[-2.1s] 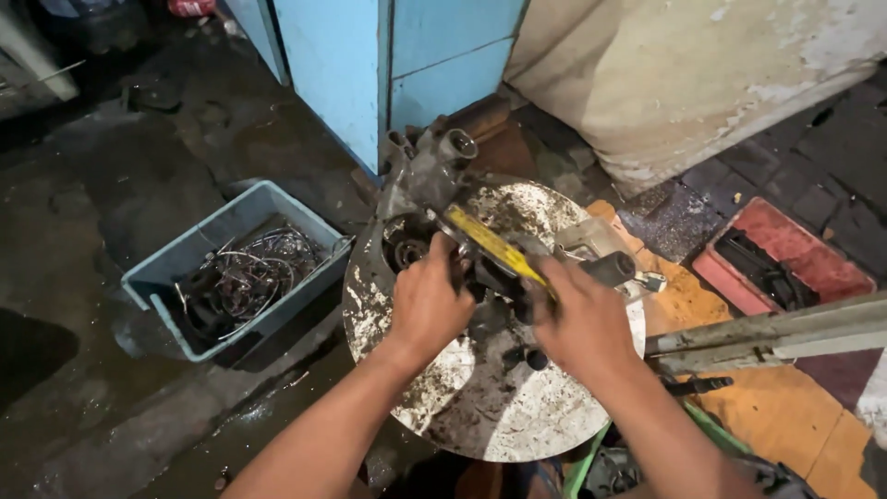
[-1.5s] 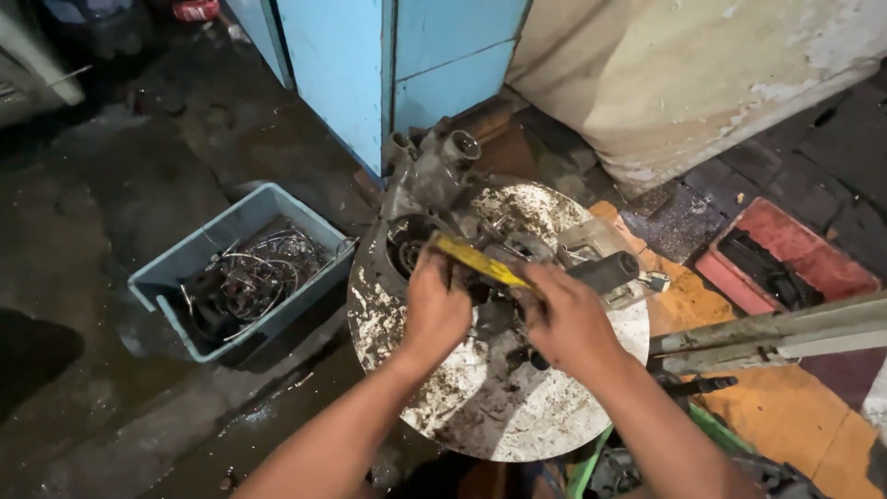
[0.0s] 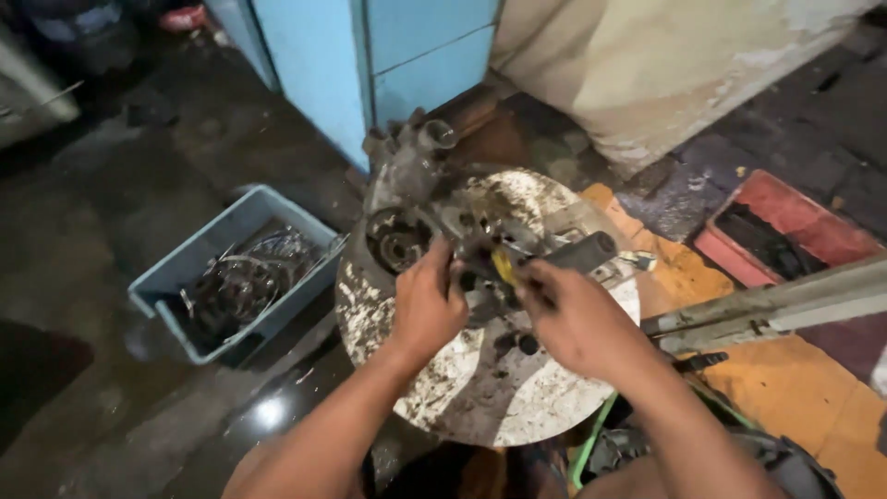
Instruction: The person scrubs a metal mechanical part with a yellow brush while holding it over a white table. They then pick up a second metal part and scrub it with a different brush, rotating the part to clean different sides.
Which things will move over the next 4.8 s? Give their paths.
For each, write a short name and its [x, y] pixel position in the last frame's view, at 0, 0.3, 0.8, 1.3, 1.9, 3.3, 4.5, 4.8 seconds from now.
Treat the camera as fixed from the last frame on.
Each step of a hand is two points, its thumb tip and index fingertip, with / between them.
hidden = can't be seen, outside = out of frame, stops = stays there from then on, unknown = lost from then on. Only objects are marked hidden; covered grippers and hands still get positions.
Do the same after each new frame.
yellow wire brush: [507, 269] [507, 279] [509, 248] [510, 289] [506, 257] [562, 233] [547, 250] [546, 253]
dark metal gear shaft: [468, 258] [463, 261] [476, 266] [465, 266] [478, 265] [500, 284] [507, 328] [487, 318]
left hand: [456, 260]/[462, 261] [447, 262]/[454, 257] [455, 279]/[469, 284] [450, 276]/[460, 272] [474, 288]/[476, 286] [471, 301]/[478, 281] [508, 325]/[509, 302] [482, 293]/[477, 294]
right hand: [524, 317]/[511, 303] [537, 324]/[515, 299] [545, 323]/[522, 308] [536, 312]/[520, 299] [544, 328]/[523, 309] [523, 269]/[550, 278] [534, 263]/[548, 286] [555, 267]/[560, 290]

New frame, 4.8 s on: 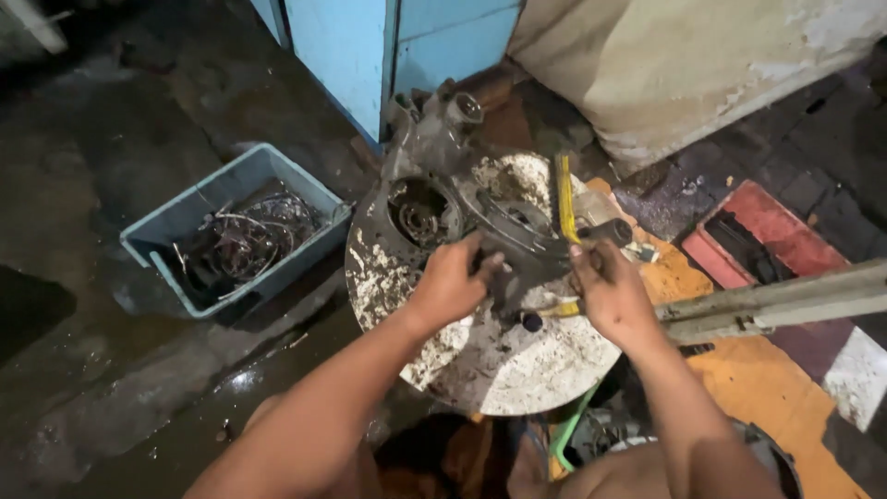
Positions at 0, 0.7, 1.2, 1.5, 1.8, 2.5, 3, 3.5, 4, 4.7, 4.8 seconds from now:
yellow wire brush: [568, 227] [467, 335] [446, 336] [451, 324] [461, 352] [454, 330] [468, 322] [466, 314] [467, 339] [471, 344] [474, 344]
dark metal gear shaft: [507, 284] [448, 321] [440, 334] [433, 338] [448, 331] [458, 341] [455, 337] [461, 330] [456, 325] [449, 319] [446, 322]
left hand: [505, 260]/[498, 262] [444, 318]/[448, 297] [426, 319]/[434, 292] [418, 318]/[434, 299] [434, 310]/[442, 301] [443, 318]/[443, 315] [440, 325]/[441, 313] [442, 330]/[449, 312] [447, 319]/[446, 307] [449, 337]/[437, 319] [445, 327]/[438, 307]
right hand: [576, 241]/[577, 264] [469, 363]/[472, 337] [442, 371]/[449, 347] [451, 363]/[450, 342] [457, 379]/[455, 358] [453, 395]/[463, 351] [468, 394]/[478, 347] [468, 394]/[480, 345] [465, 407]/[478, 368] [480, 406]/[485, 361] [485, 404]/[488, 364]

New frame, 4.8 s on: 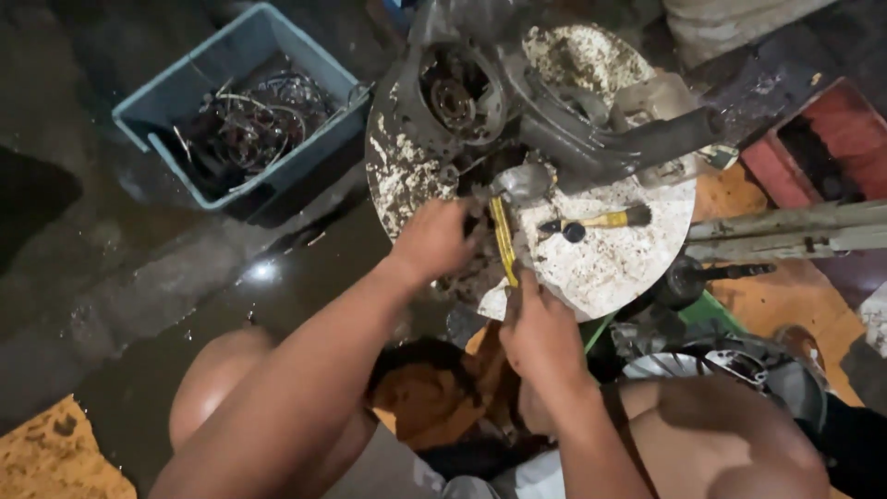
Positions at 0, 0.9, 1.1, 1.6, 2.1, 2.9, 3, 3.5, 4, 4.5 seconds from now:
yellow wire brush: [507, 255] [594, 104] [580, 109] [581, 117] [589, 116] [579, 115] [553, 108] [572, 137] [595, 137] [590, 155]
dark metal gear shaft: [478, 230] [543, 138] [542, 120] [549, 122] [545, 117] [540, 125] [538, 134] [535, 129] [506, 118] [484, 99]
left hand: [477, 236]/[469, 214] [518, 142]/[525, 104] [517, 121]/[523, 82] [526, 119]/[537, 84] [519, 122]/[525, 69] [541, 120]/[533, 114] [550, 115]/[537, 116] [524, 128]/[525, 106] [471, 74]/[498, 88] [429, 56]/[462, 67]
right hand: [516, 317]/[521, 277] [603, 198]/[608, 144] [601, 199]/[599, 151] [604, 188]/[611, 140] [598, 222]/[607, 165] [584, 193]/[591, 148] [559, 209]/[564, 162] [600, 210]/[584, 174] [620, 193]/[603, 162] [620, 210]/[614, 183]

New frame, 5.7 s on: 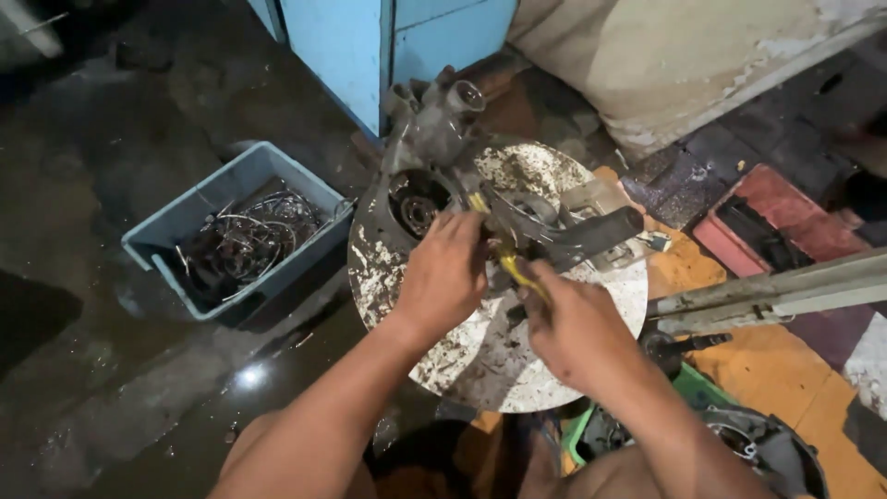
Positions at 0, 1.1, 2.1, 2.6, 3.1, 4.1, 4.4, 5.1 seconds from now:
yellow wire brush: [504, 252] [545, 228] [494, 256] [516, 294] [522, 297] [498, 251] [540, 228] [527, 252]
dark metal gear shaft: [491, 244] [503, 246] [447, 246] [471, 224] [479, 225] [467, 234] [499, 241] [487, 240]
left hand: [487, 242]/[489, 228] [482, 256]/[486, 228] [406, 203]/[427, 209] [435, 206]/[454, 215] [445, 217]/[462, 223] [459, 212]/[471, 213] [495, 251]/[496, 229] [501, 242]/[500, 235]
right hand: [531, 295]/[527, 271] [566, 313]/[554, 278] [539, 316]/[514, 285] [516, 272]/[502, 257] [527, 272]/[509, 261] [514, 327]/[508, 289] [534, 317]/[530, 285] [559, 314]/[546, 277]

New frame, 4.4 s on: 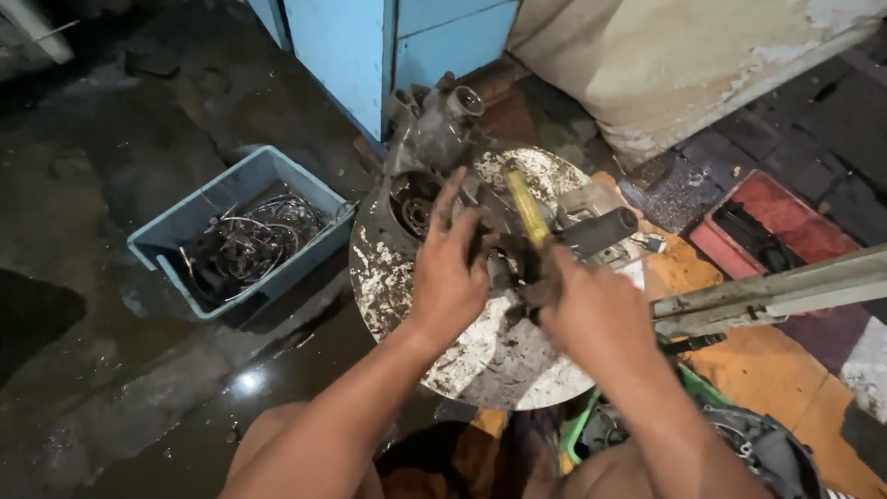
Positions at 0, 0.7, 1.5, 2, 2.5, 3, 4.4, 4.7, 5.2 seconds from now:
yellow wire brush: [536, 227] [524, 251] [520, 247] [519, 240] [511, 236] [523, 228] [507, 281] [548, 340] [513, 321]
dark metal gear shaft: [496, 238] [483, 238] [485, 245] [477, 234] [478, 241] [497, 249] [446, 227] [490, 277] [474, 309]
left hand: [493, 249]/[494, 228] [498, 240]/[497, 233] [497, 233]/[504, 231] [481, 225]/[482, 208] [496, 243]/[491, 236] [501, 246]/[503, 226] [444, 200]/[446, 184] [467, 300]/[504, 289] [495, 335]/[501, 325]
right hand: [531, 314]/[528, 283] [555, 311]/[543, 275] [545, 313]/[532, 271] [542, 295]/[529, 266] [544, 291]/[532, 269] [544, 281]/[533, 258] [549, 340]/[537, 316] [594, 370]/[560, 355] [544, 365]/[524, 332]

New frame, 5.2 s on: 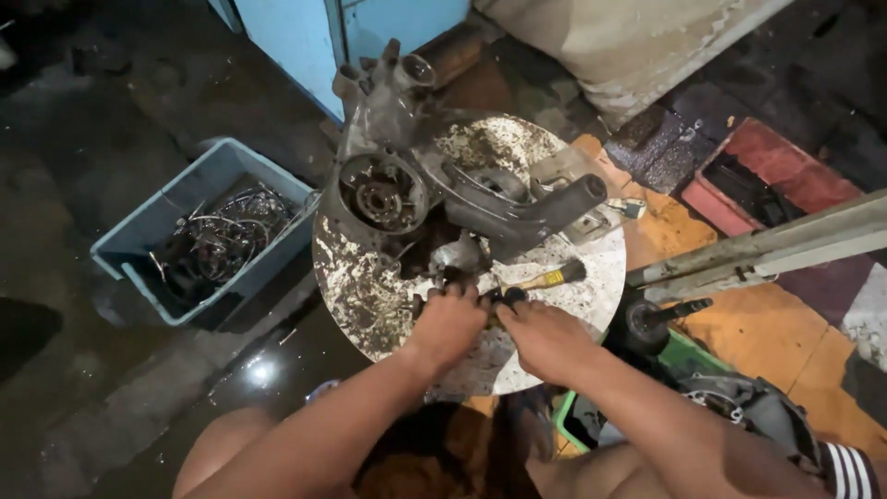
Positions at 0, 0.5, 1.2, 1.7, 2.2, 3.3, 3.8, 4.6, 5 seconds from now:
yellow wire brush: [491, 302] [505, 328] stops
dark metal gear shaft: [446, 294] [456, 311] [455, 321] stops
silver metal motor housing: hidden hidden hidden [736, 399] [706, 413] [693, 367] [586, 341] [336, 243] [376, 242]
left hand: [472, 318]/[479, 308] [482, 326]/[478, 316] [628, 397]/[651, 397] [687, 382]/[712, 372] [665, 420]/[697, 389] [682, 365]/[699, 336] [555, 371]/[581, 316] [339, 213]/[339, 228] [410, 253]/[380, 241]
right hand: [524, 345]/[503, 313] [562, 334]/[561, 301] [755, 429]/[745, 419] [779, 474]/[779, 457] [715, 449]/[717, 400] [728, 379]/[713, 381] [605, 356]/[620, 344] [534, 307]/[535, 302] [543, 294]/[542, 287]

